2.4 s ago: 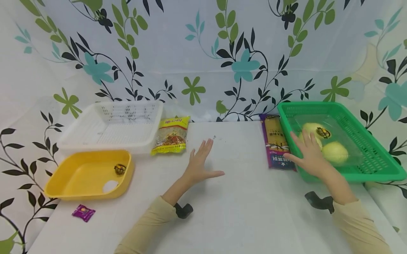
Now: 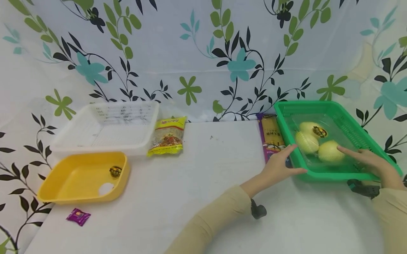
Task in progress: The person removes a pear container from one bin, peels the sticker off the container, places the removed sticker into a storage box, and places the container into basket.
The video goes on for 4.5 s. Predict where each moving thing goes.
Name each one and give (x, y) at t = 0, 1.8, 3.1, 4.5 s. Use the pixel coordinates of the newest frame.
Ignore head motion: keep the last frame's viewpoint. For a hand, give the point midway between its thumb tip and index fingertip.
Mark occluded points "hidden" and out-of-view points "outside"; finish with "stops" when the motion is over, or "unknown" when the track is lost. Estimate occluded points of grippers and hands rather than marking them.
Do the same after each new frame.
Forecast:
clear plastic container of pears: (321, 140) (321, 141) hidden (322, 131)
black and gold sticker with white backing: (319, 131) (318, 131) hidden (322, 121)
left hand: (297, 158) (306, 164) stops

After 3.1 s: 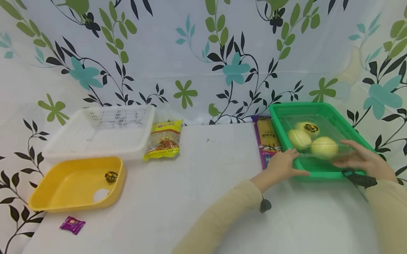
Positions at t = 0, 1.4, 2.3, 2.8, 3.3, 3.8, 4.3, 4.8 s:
clear plastic container of pears: hidden (316, 132) (313, 128) (296, 134) (281, 140) (267, 147) (249, 147) (230, 151)
black and gold sticker with white backing: hidden (316, 122) (313, 115) (296, 122) (281, 129) (266, 136) (247, 138) (227, 144)
left hand: (301, 164) (299, 163) (286, 149) (246, 140) (235, 139) (224, 143) (209, 149) (190, 158)

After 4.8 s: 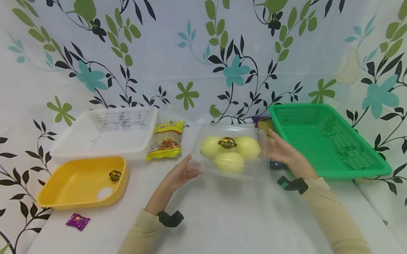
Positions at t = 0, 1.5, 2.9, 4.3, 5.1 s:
clear plastic container of pears: (230, 150) (215, 164) stops
black and gold sticker with white backing: (228, 143) (213, 158) stops
left hand: (191, 156) (184, 177) (183, 183) stops
right hand: (261, 132) (236, 148) (240, 138) (211, 157) (209, 158)

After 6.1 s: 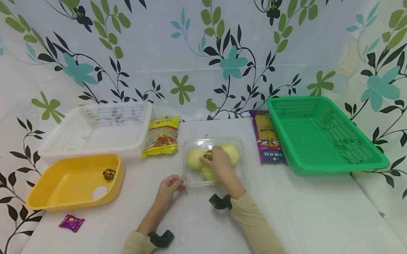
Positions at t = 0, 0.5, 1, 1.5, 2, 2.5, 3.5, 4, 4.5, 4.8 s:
black and gold sticker with white backing: (209, 155) (209, 152) (210, 151) (211, 153) (213, 154) (216, 152) (221, 152) (222, 150) (224, 151) (225, 151)
right hand: (202, 157) (207, 156) (208, 156) (209, 153) (212, 151) (217, 152) (223, 150) (225, 149) (228, 148) (229, 147)

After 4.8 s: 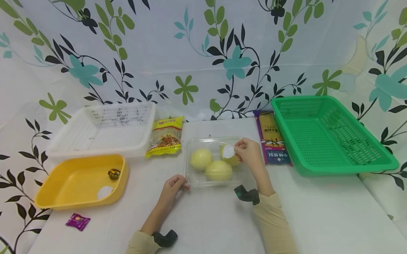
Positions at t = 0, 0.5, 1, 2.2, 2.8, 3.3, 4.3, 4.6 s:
black and gold sticker with white backing: (229, 152) (227, 148) (210, 151) (142, 148) (127, 155) (116, 169) (114, 187) (108, 189)
left hand: (183, 180) (182, 180) (159, 176) (77, 195) (81, 196) stops
right hand: (232, 147) (231, 146) (214, 147) (149, 144) (134, 153) (124, 167) (119, 186) (114, 187)

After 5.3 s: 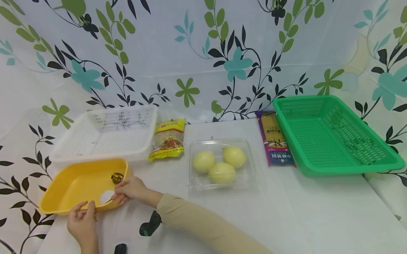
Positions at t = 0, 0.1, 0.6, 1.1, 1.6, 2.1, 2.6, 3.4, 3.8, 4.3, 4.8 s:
left hand: (88, 201) (88, 201) (86, 201) (101, 176) (130, 174) (157, 173) (167, 168) (185, 177) (185, 180) stops
right hand: (112, 191) (113, 191) (120, 186) (141, 181) (194, 157) (251, 149) (258, 158) (254, 165) (251, 171) (251, 177) (250, 179)

